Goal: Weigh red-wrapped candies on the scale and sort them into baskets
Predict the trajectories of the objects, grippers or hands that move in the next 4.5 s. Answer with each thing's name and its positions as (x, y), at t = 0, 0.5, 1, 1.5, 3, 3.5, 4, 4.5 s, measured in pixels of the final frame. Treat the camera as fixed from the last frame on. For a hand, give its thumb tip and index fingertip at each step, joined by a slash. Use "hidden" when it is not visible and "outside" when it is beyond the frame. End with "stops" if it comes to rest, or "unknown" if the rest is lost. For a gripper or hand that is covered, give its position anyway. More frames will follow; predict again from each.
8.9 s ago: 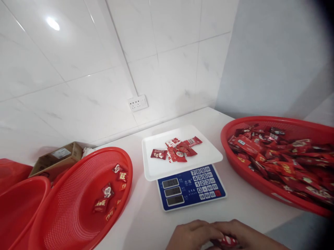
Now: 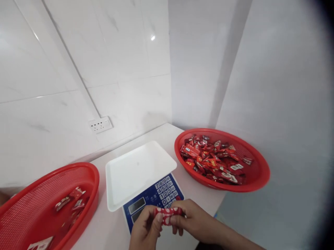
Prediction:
red candy with white dots: (168, 214) (136, 160) stops
left hand: (161, 212)/(162, 218) (116, 181)/(110, 171) (116, 184)/(117, 174) (119, 185)/(119, 177) (77, 190)/(74, 187) (80, 189)/(78, 187) stops
right hand: (167, 219)/(172, 225) (159, 162)/(155, 145) (209, 146)/(209, 143) (192, 136)/(191, 136) (138, 152)/(142, 154) (121, 161)/(126, 156) (140, 148)/(142, 149) (139, 147)/(141, 147)

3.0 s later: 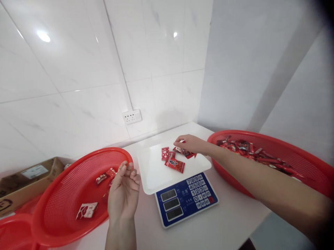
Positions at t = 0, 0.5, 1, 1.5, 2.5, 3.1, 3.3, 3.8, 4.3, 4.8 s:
red candy with yellow lettering: hidden hidden hidden (180, 155) (180, 155) (184, 150) (186, 149) hidden hidden hidden
left hand: (125, 167)/(125, 163) (128, 166)/(128, 164) (129, 166)/(128, 164) (128, 166)/(128, 164) (132, 166)/(132, 163) (138, 166)/(138, 163) (137, 166)/(137, 162) (139, 167)/(139, 163) stops
right hand: (174, 144)/(176, 147) (156, 150)/(158, 147) (174, 140)/(174, 142) (173, 139)/(172, 141) (243, 157)/(238, 150) (178, 156)/(175, 155) (185, 152)/(181, 151) (230, 152)/(227, 147) (257, 151)/(258, 152) (218, 153)/(217, 151)

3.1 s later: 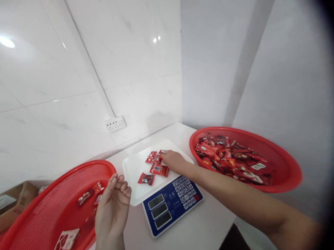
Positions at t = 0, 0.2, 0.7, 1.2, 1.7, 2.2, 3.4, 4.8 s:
red candy with white dots: (151, 157) (151, 157) (151, 157) (151, 157) (151, 157) (151, 157) (151, 157) (142, 162)
red candy with dark picture: (147, 179) (147, 179) (147, 179) (147, 179) (147, 179) (147, 179) (147, 179) (141, 172)
right hand: (163, 160)/(160, 159) (168, 155)/(165, 154) (209, 149)/(207, 144) (229, 146)/(230, 146) (200, 151)/(199, 149) (214, 144)/(217, 143) (192, 141)/(188, 138) (145, 179)/(143, 167)

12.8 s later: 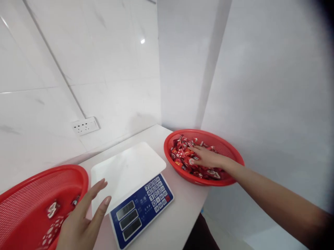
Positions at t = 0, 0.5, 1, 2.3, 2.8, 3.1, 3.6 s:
large flat red packet: hidden (199, 156) (185, 144) (128, 178) stops
red candy with round logo: hidden hidden (182, 134) (132, 160) stops
left hand: (106, 199)/(101, 183) (104, 199)/(103, 188) (113, 200)/(113, 189) (104, 201)/(106, 189) unknown
right hand: (191, 161)/(187, 148) (195, 144)/(191, 140) (186, 132)/(185, 130) (149, 164)/(145, 158) (188, 159)/(187, 157) (191, 156)/(187, 154) (187, 150)/(185, 147)

